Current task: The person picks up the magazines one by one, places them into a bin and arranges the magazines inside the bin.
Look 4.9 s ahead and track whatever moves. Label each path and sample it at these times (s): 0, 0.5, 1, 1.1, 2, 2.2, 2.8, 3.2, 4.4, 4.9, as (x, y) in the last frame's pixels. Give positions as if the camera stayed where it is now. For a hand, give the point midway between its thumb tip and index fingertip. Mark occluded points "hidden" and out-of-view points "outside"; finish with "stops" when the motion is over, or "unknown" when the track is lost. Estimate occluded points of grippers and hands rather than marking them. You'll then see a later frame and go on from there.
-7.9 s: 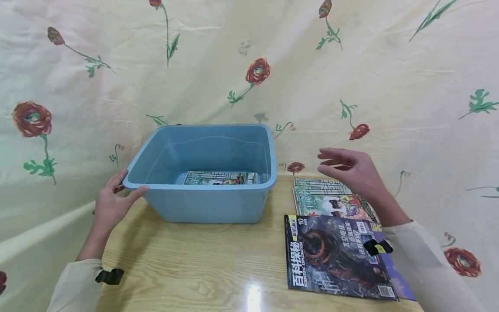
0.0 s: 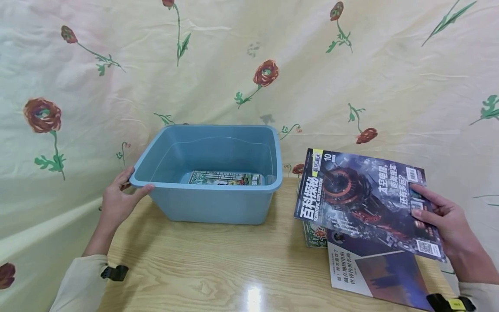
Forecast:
dark science magazine: (366, 198) (365, 194) (343, 179) (344, 180) (306, 159) (305, 159) (290, 161) (290, 163) (258, 171) (251, 173)
left hand: (150, 176) (164, 195) (165, 196) (165, 196) (166, 196) (170, 196) (170, 196) unknown
right hand: (420, 198) (421, 193) (398, 178) (397, 178) (353, 152) (351, 151) (328, 145) (327, 143) (287, 150) (278, 152)

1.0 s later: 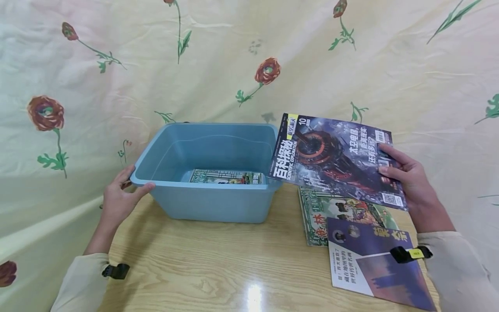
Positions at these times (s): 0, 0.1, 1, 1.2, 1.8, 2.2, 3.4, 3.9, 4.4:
dark science magazine: (335, 158) (336, 158) (299, 136) (298, 135) (283, 137) (283, 140) (250, 149) (243, 152) (238, 158)
right hand: (389, 156) (388, 156) (346, 130) (344, 128) (322, 122) (321, 120) (280, 128) (270, 130) (261, 138)

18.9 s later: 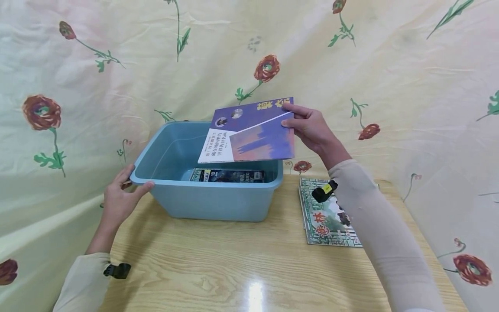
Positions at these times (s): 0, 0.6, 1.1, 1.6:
purple and white magazine: (249, 132) (232, 141) (226, 147) (220, 150)
right hand: (291, 112) (267, 118) (251, 123) (241, 128)

